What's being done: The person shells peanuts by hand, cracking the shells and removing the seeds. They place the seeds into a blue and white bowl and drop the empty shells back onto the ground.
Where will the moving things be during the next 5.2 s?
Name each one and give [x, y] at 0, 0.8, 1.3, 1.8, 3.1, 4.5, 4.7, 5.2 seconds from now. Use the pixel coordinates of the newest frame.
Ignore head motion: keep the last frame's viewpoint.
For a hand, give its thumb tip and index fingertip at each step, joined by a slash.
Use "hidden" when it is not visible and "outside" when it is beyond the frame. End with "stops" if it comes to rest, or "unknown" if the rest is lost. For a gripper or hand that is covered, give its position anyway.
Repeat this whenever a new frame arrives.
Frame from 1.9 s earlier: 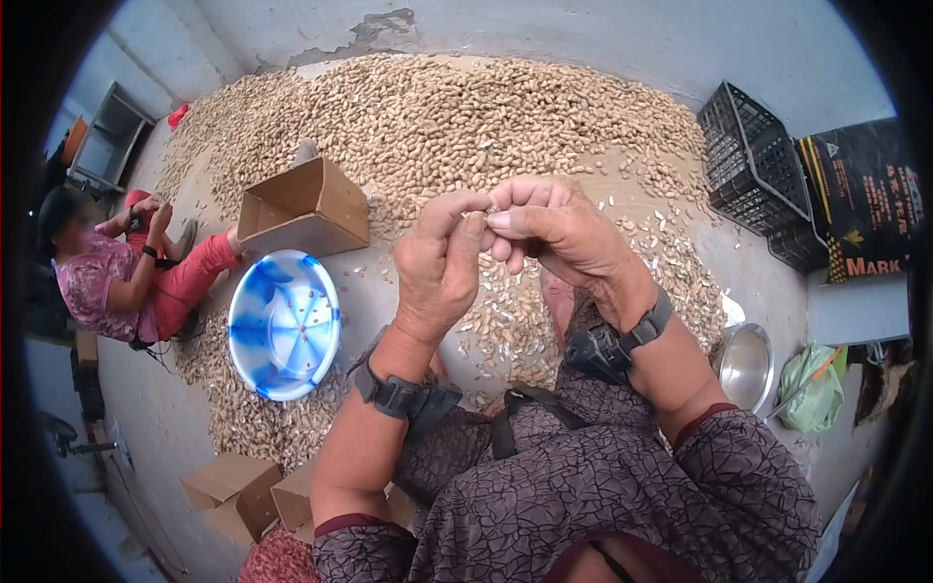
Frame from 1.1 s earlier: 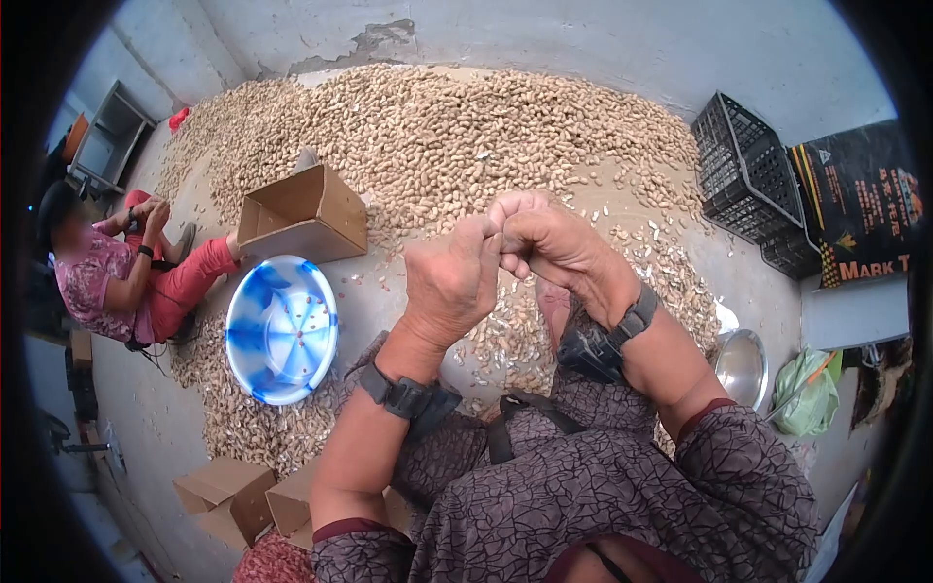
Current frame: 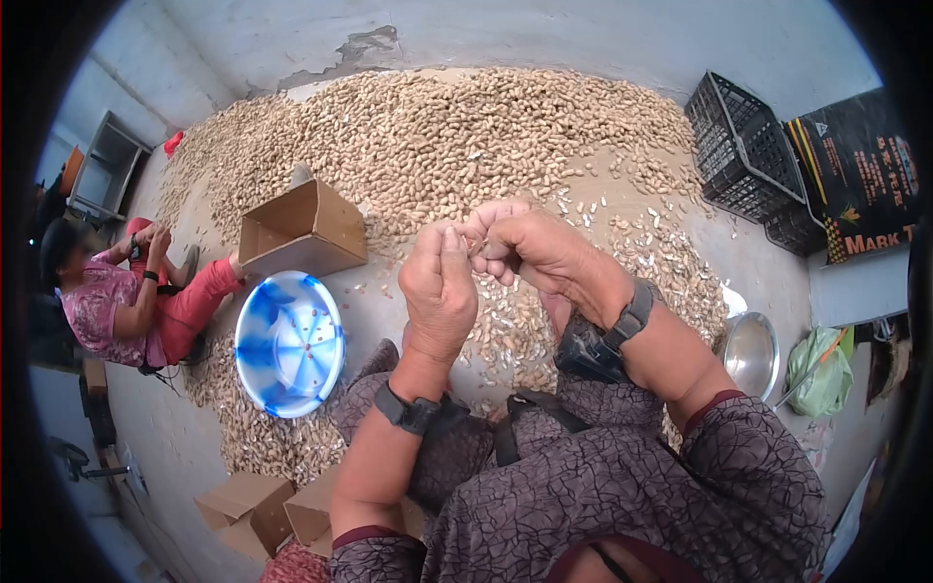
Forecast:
peanut pod: [469, 238] [462, 234] [464, 239] [465, 239] [445, 235] [477, 231] stops
left hand: [451, 232]/[469, 235] [447, 231]/[463, 234] [439, 224]/[466, 221] [444, 219]/[459, 223] [418, 214]/[449, 216] [449, 224]/[470, 234] stops
right hand: [473, 243]/[476, 253] [470, 235]/[473, 251] [480, 238]/[475, 248] [474, 232]/[474, 246] [460, 239]/[449, 240] [487, 239]/[482, 232] [484, 243]/[481, 232] [487, 226]/[482, 227]

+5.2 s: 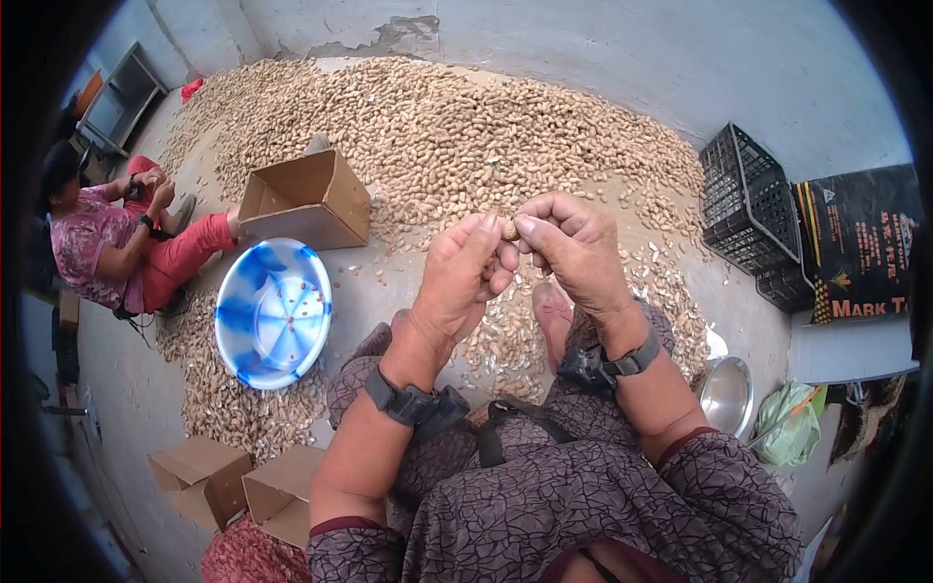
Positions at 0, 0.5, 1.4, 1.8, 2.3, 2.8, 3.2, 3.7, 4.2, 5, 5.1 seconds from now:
peanut pod: [509, 227] [500, 229] [505, 230] [503, 227] [508, 236] [504, 224] [499, 216] [510, 226] [521, 235] stops
left hand: [495, 218]/[508, 233] [489, 219]/[507, 232] [493, 229]/[506, 230] [497, 234]/[506, 237] [500, 238]/[509, 246] [499, 221]/[504, 246] [491, 203]/[499, 236] [510, 223]/[516, 249] [502, 218]/[521, 240] [518, 230]/[535, 245] [520, 235]/[536, 251]
right hand: [525, 226]/[519, 225] [518, 231]/[507, 222] [520, 236]/[508, 228] [517, 233]/[507, 230] [523, 239]/[511, 244] [507, 229]/[509, 246] [512, 219]/[505, 230] [529, 218]/[523, 229] [537, 222]/[532, 229] [547, 229]/[539, 231] [550, 232]/[542, 235]

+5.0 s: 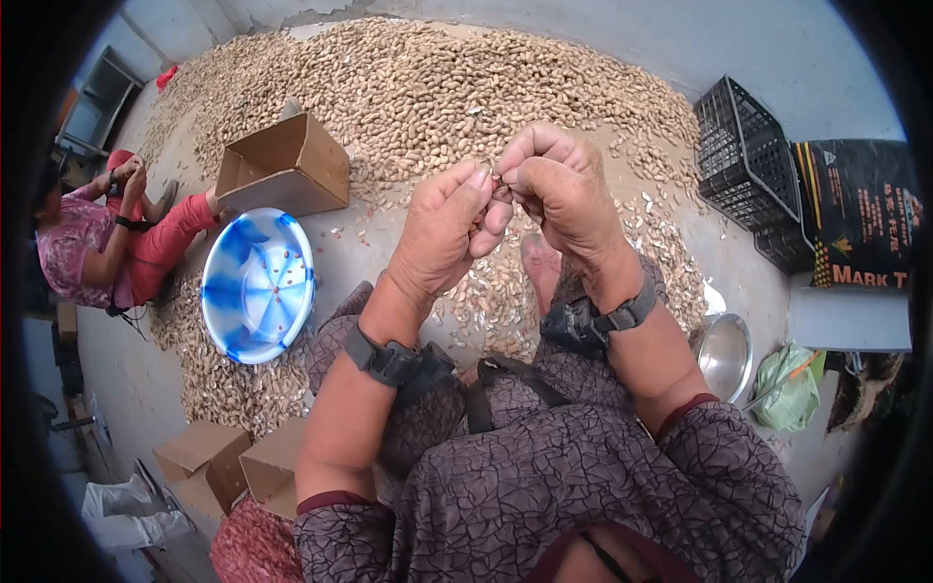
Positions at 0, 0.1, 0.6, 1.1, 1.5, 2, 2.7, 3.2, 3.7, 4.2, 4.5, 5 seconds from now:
peanut pod: [496, 178] [496, 180] [490, 193] [486, 212] [483, 227] [464, 216] hidden hidden hidden hidden hidden hidden
handful of red peanut kernels: hidden hidden hidden hidden hidden [377, 238] [298, 247] [271, 251] hidden hidden hidden hidden
left hand: [486, 172]/[505, 188] [488, 177]/[507, 194] [482, 198]/[505, 191] [493, 214]/[499, 228] [472, 227]/[488, 236] [392, 205]/[418, 215] [297, 202]/[302, 222] [260, 217]/[269, 233] [262, 181]/[271, 197] [281, 184]/[300, 199] [264, 182]/[284, 198] [298, 168]/[307, 182]
right hand: [517, 169]/[509, 172] [521, 172]/[512, 175] [501, 179]/[492, 180] [492, 205]/[475, 199] [484, 210]/[485, 218] [467, 200]/[467, 214] [455, 270]/[456, 259] [438, 306]/[430, 285] [563, 277]/[568, 273] [519, 247]/[516, 234] [546, 269]/[548, 260] [504, 250]/[499, 234]

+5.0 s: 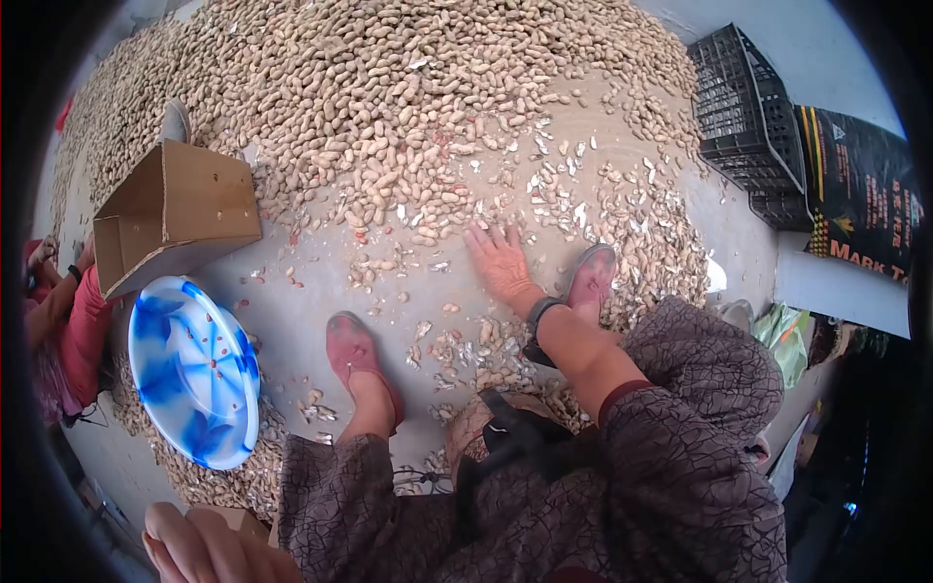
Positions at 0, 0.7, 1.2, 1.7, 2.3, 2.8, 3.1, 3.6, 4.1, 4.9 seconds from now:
peanut pod: hidden hidden hidden hidden hidden hidden hidden hidden [463, 146] [432, 226]
right hand: [482, 258]/[471, 236] [534, 218]/[531, 190] [552, 196]/[548, 162] unknown

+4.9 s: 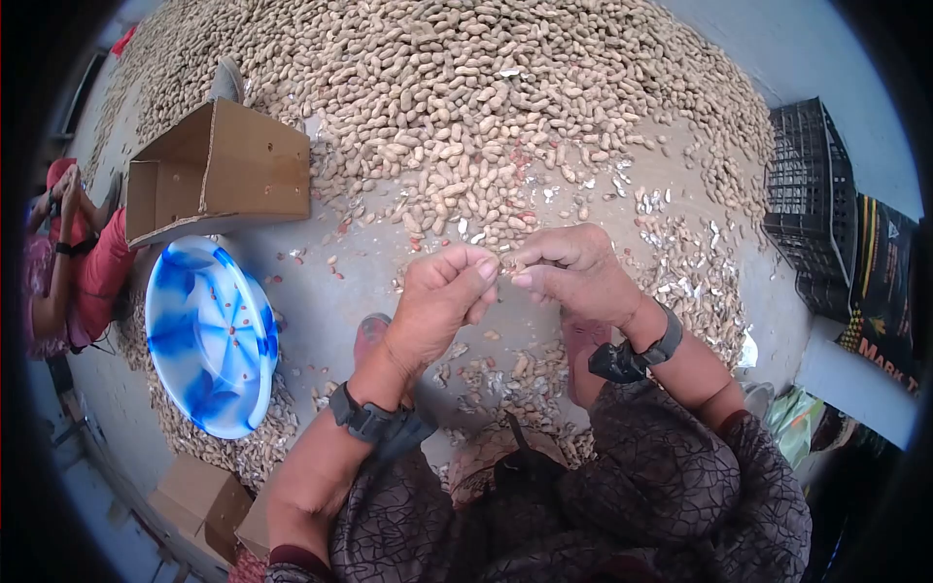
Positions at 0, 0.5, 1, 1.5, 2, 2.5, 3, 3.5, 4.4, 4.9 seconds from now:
peanut pod: [507, 268] [524, 262] [515, 280] [524, 285] [518, 276] [521, 284] [514, 279] [519, 288] [515, 283] [527, 272]
left hand: [491, 262]/[500, 270] [504, 265]/[511, 265] [501, 277]/[507, 284] [514, 280]/[519, 285] [505, 270]/[514, 274] [511, 282]/[515, 283] [503, 266]/[518, 282] [499, 287]/[512, 293] [516, 294]/[516, 292] [495, 274]/[505, 275]
right hand: [522, 279]/[516, 276] [539, 264]/[523, 262] [523, 282]/[518, 277] [532, 286]/[528, 282] [534, 275]/[522, 266] [535, 279]/[527, 279] [529, 284]/[525, 282] [538, 279]/[535, 284] [520, 271]/[504, 286] [536, 277]/[527, 270]

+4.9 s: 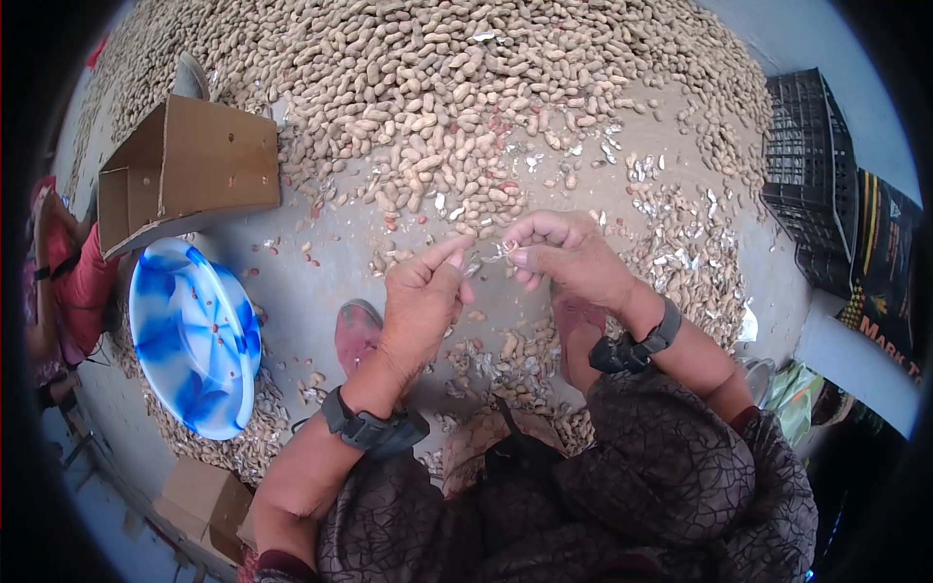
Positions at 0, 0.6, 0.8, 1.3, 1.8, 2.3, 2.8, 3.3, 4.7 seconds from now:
peanut pod: [506, 251] [509, 262] [504, 260] [510, 266] [531, 266] hidden hidden hidden hidden
peanut pod: hidden hidden hidden hidden hidden hidden [551, 191] [544, 150] [490, 269]
left hand: [469, 254]/[482, 254] [491, 264]/[499, 262] [483, 258]/[494, 253] [496, 269]/[502, 262] [477, 271]/[491, 271] [456, 271]/[473, 271] [442, 268]/[460, 272] [443, 261]/[460, 266] [474, 267]/[489, 272]
right hand: [516, 256]/[506, 248] [525, 256]/[510, 253] [524, 254]/[511, 252] [517, 270]/[511, 264] [532, 278]/[524, 273] [558, 152]/[564, 144] [553, 192]/[561, 186] [543, 154]/[553, 150] [507, 266]/[497, 263]

